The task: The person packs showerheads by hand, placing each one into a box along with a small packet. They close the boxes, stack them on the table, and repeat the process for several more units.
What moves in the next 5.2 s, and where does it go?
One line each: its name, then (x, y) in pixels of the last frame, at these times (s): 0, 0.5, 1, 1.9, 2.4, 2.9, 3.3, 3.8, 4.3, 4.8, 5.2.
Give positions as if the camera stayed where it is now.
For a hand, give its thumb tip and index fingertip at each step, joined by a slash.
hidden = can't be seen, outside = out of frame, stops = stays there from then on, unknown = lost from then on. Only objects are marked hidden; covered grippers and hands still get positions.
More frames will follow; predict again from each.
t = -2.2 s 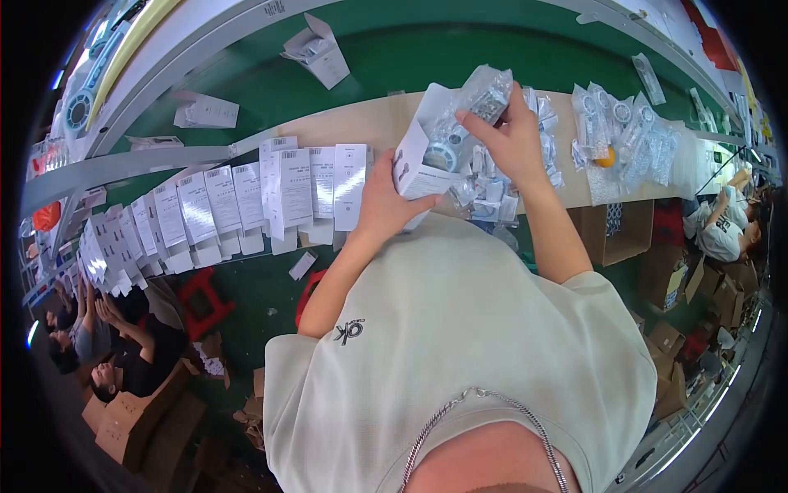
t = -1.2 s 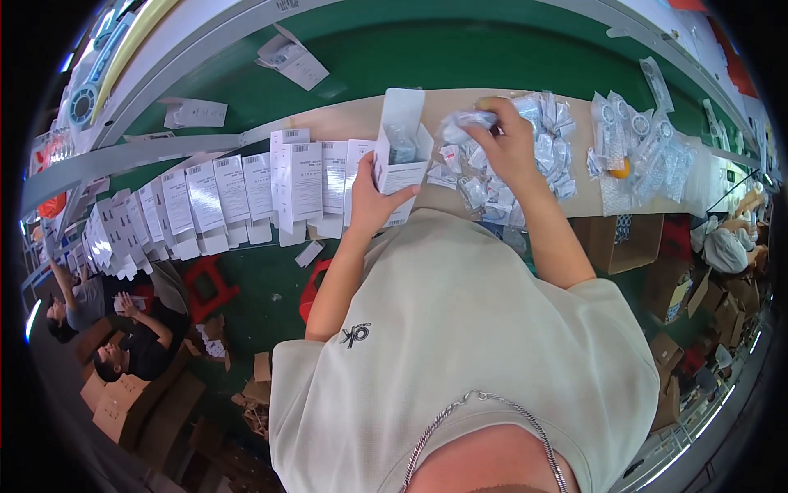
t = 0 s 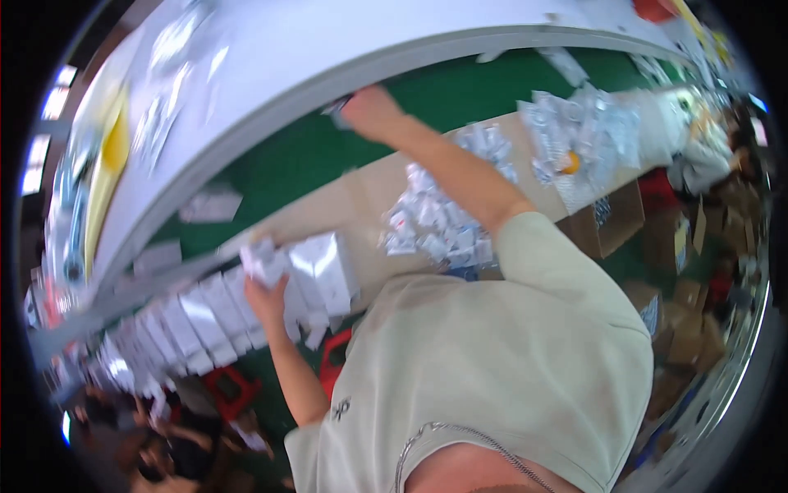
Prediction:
white showerhead box: (340, 113) hidden hidden (172, 274) stops
white showerhead box: (262, 261) (259, 301) (271, 217) (310, 245) (325, 236) (326, 231) (378, 129) (326, 124) stops
white showerhead box: hidden (329, 279) (329, 279) (329, 279) (329, 279) (329, 279) (329, 279) (346, 264) (371, 259) (308, 245) (299, 250)
bagged showerhead: hidden hidden (459, 108) (353, 226) (374, 222) hidden hidden hidden hidden hidden hidden
bagged showerhead: hidden hidden hidden hidden hidden hidden hidden (547, 126) (524, 112) (400, 254) (380, 289)
small plastic packet: hidden hidden hidden (437, 167) (397, 221) hidden hidden hidden hidden hidden hidden
left hand: (283, 278)/(251, 268) (230, 299)/(241, 278) (244, 207)/(256, 190) (283, 244)/(303, 227) (305, 234)/(319, 221) (306, 238)/(320, 221) (357, 237)/(335, 224) (346, 248)/(321, 225) (368, 260)/(342, 227) (265, 253)/(273, 231) (252, 278)/(259, 238)
right hand: (353, 110)/(344, 100) (504, 71)/(510, 62) (453, 118)/(464, 105) (430, 173)/(436, 163) (394, 216)/(401, 215) (346, 237)/(340, 224) (368, 148)/(375, 139) (502, 112)/(511, 99) (518, 132)/(530, 123) (412, 267)/(412, 237) (391, 286)/(391, 267)

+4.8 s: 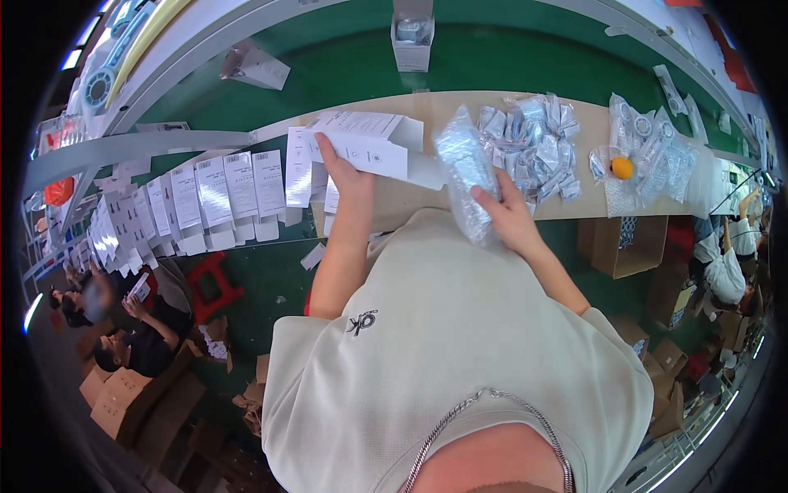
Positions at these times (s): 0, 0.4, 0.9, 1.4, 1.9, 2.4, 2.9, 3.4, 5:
white showerhead box: (363, 142) (354, 143) (368, 144) (375, 149) (383, 136) (389, 120) (462, 33) hidden (392, 31)
white showerhead box: (332, 195) (332, 195) (332, 195) (332, 195) (332, 195) (332, 195) (344, 166) (385, 197) (412, 136)
bagged showerhead: (468, 173) (437, 199) (426, 184) (410, 147) hidden hidden hidden hidden hidden
small plastic packet: hidden hidden hidden (487, 123) (435, 148) hidden hidden hidden hidden
left hand: (318, 134)/(330, 119) (294, 153)/(315, 118) (308, 155)/(333, 118) (322, 145)/(343, 120) (330, 134)/(353, 107) (344, 118)/(363, 98) (362, 181)/(321, 157) (390, 218)/(368, 191) (406, 135)/(422, 124)
right hand: (472, 192)/(477, 166) (445, 203)/(448, 187) (414, 166)/(411, 162) (500, 134)/(493, 123) (436, 160)/(441, 163) (432, 134)/(425, 130) (469, 36)/(463, 24) (588, 78)/(594, 73) (487, 143)/(499, 130)

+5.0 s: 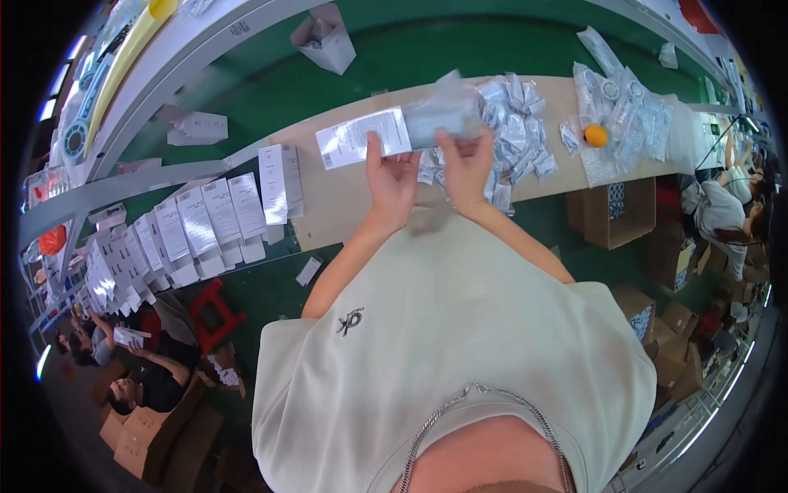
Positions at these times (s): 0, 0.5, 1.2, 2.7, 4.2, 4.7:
white showerhead box: (363, 137) (327, 163) (326, 156) hidden (210, 110) (210, 110)
white showerhead box: (278, 182) (278, 182) (278, 182) (322, 125) (322, 158) (327, 119)
bagged showerhead: (441, 117) (346, 145) (380, 147) hidden hidden hidden
bagged showerhead: hidden hidden hidden (522, 53) (372, 146) hidden
small plastic packet: hidden (436, 135) (391, 146) hidden hidden hidden
left hand: (363, 137)/(378, 124) (312, 164)/(328, 154) (336, 158)/(348, 149) (303, 132)/(305, 127) (325, 158)/(332, 152) (338, 153)/(330, 153)
right hand: (442, 131)/(453, 115) (435, 138)/(438, 128) (390, 147)/(394, 138) (512, 62)/(527, 58) (379, 156)/(381, 149) (367, 106)/(370, 102)

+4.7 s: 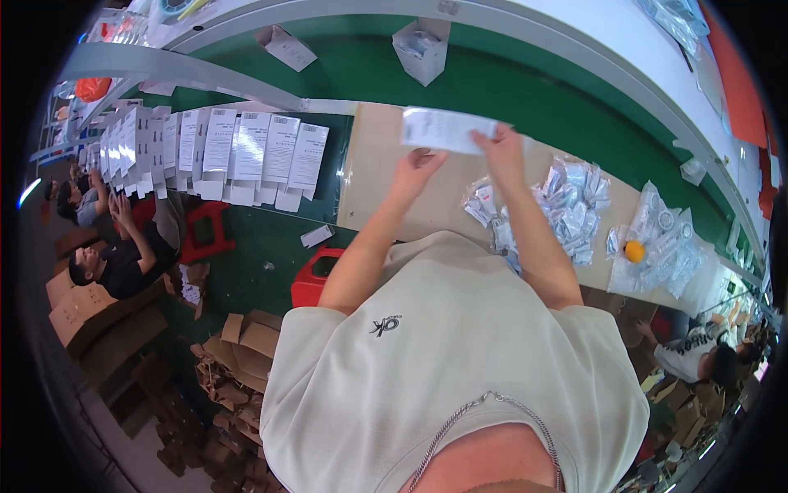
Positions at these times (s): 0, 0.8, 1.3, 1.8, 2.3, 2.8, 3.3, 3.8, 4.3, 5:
white showerhead box: (449, 131) (492, 59) stops
bunch of white boxes: (265, 148) (277, 150) (348, 149) (380, 169) (383, 171) (393, 178) (393, 182) (393, 182) (393, 182) hidden
bagged showerhead: hidden hidden hidden hidden hidden hidden hidden hidden (597, 136) (465, 162)
left hand: (424, 156)/(413, 151) (235, 144)/(207, 138) (310, 167)/(281, 157) (396, 227)/(379, 220) (359, 125)/(358, 96) (341, 159)/(334, 149) (373, 172)/(322, 136) unknown
right hand: (474, 132)/(477, 130) (326, 168)/(343, 160) (393, 141)/(409, 134) (379, 129)/(368, 107) (410, 258)/(411, 243) (440, 226)/(444, 221) (619, 122)/(632, 121) (543, 22)/(545, 23) (605, 172)/(596, 159) (495, 187)/(490, 159)

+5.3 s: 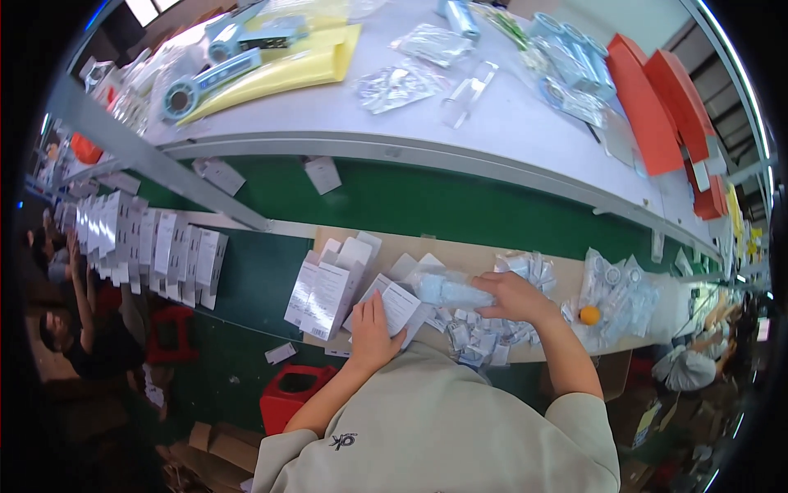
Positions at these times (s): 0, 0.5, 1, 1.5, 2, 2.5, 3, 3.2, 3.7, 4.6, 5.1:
white showerhead box: (392, 306) (425, 318) (445, 298) (450, 297) (421, 285) (433, 285) (462, 204) hidden hidden (429, 180) (429, 180)
white showerhead box: hidden hidden hidden hidden hidden hidden (417, 303) (417, 303) (423, 310) (401, 281) (409, 297)
bagged showerhead: (451, 291) (472, 308) (453, 295) (436, 283) (419, 272) (443, 273) hidden hidden hidden hidden hidden
bagged showerhead: hidden hidden (601, 270) (587, 274) (584, 275) (584, 275) (584, 275) (584, 275) (578, 264) (419, 258) (436, 272)
small plastic packet: hidden hidden hidden hidden (438, 310) (453, 281) hidden hidden hidden hidden hidden
small plastic packet: hidden hidden hidden hidden hidden hidden hidden hidden hidden (465, 294) (486, 280)
left hand: (401, 329)/(375, 292) (421, 338)/(408, 295) (427, 319)/(424, 276) (424, 321)/(420, 277) (403, 313)/(385, 273) (414, 311)/(409, 273) (426, 318)/(411, 276) (411, 339)/(405, 300) (417, 333)/(410, 293) (401, 308)/(381, 266) (407, 314)/(396, 275)
right hand: (479, 311)/(473, 286) (491, 328)/(488, 301) (536, 289)/(538, 282) (563, 283)/(573, 290) (442, 314)/(450, 307) (457, 283)/(463, 279) (461, 201)/(459, 191) (469, 205)/(471, 190) (564, 281)/(574, 283) (454, 294)/(455, 280) (479, 286)/(486, 286)

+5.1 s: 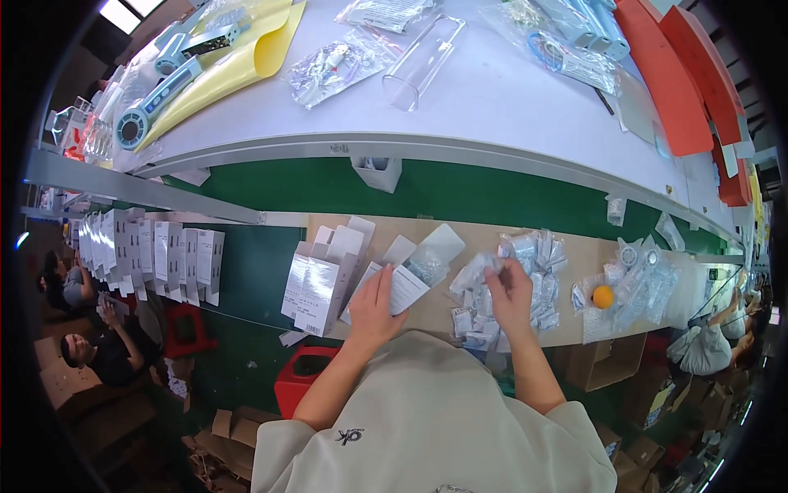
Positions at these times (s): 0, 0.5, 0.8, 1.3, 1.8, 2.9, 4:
white showerhead box: (404, 286) (428, 270) (473, 188) (454, 186) (437, 185) stops
white showerhead box: (362, 291) (362, 291) (382, 284) (388, 293) (393, 292) (403, 303) (373, 291)
bagged showerhead: hidden hidden hidden hidden (434, 267) (428, 286) (393, 273)
small plastic packet: (485, 267) (437, 255) hidden hidden hidden hidden hidden
small plastic packet: hidden hidden hidden hidden hidden (453, 294) (403, 270)
left hand: (401, 304)/(385, 266) (424, 294)/(410, 253) (396, 306)/(380, 269) (391, 317)/(394, 289) (393, 316)/(404, 286) (394, 324)/(396, 291) (365, 316)/(364, 279)
right hand: (477, 275)/(485, 275) (439, 270)/(447, 267) (474, 170)/(477, 159) (557, 213)/(560, 200) (455, 297)/(463, 283) (449, 305)/(444, 288) (398, 267)/(401, 270)

